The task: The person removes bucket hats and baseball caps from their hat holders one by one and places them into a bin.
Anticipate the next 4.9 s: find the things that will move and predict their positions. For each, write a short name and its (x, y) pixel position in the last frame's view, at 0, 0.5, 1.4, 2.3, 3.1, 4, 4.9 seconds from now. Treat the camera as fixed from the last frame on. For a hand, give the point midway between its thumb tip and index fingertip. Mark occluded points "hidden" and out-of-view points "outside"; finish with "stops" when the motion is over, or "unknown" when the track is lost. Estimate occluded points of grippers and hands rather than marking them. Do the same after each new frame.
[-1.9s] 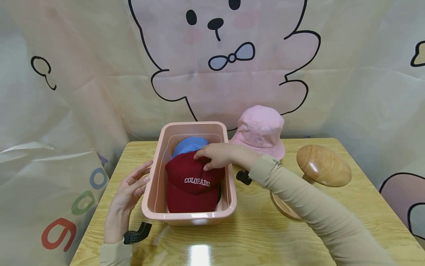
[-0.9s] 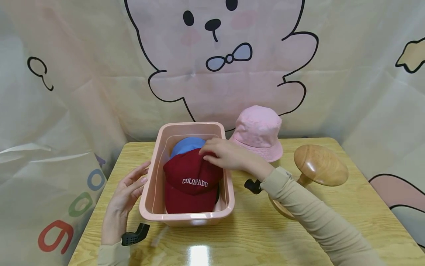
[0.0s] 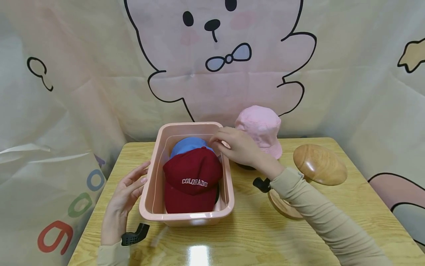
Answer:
right hand: (216, 143) (223, 131) (239, 115) (256, 108) (260, 111) (259, 114) (261, 117)

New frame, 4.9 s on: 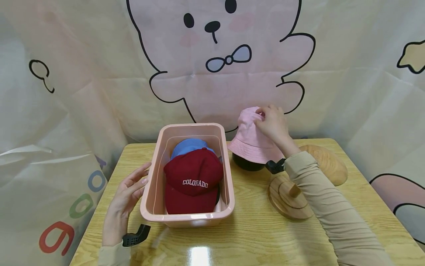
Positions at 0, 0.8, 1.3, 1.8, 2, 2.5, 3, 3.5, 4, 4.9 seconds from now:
pink bucket hat: (256, 136) (253, 133) (254, 132) (254, 130) (255, 126) (250, 124) (254, 116) (258, 110) (256, 109) (256, 103)
right hand: (260, 116) (265, 114) (267, 114) (266, 109) (266, 105) (262, 102) (272, 96) (276, 89) (270, 87) (269, 78)

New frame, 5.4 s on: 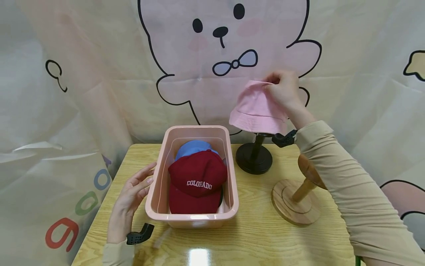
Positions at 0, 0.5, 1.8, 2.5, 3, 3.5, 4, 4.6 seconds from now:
pink bucket hat: (258, 108) (252, 111) (220, 118) (202, 140) (186, 154) (183, 161) (204, 168) (203, 171)
right hand: (269, 84) (257, 84) (231, 85) (215, 105) (204, 122) (206, 134) (216, 151) (212, 159)

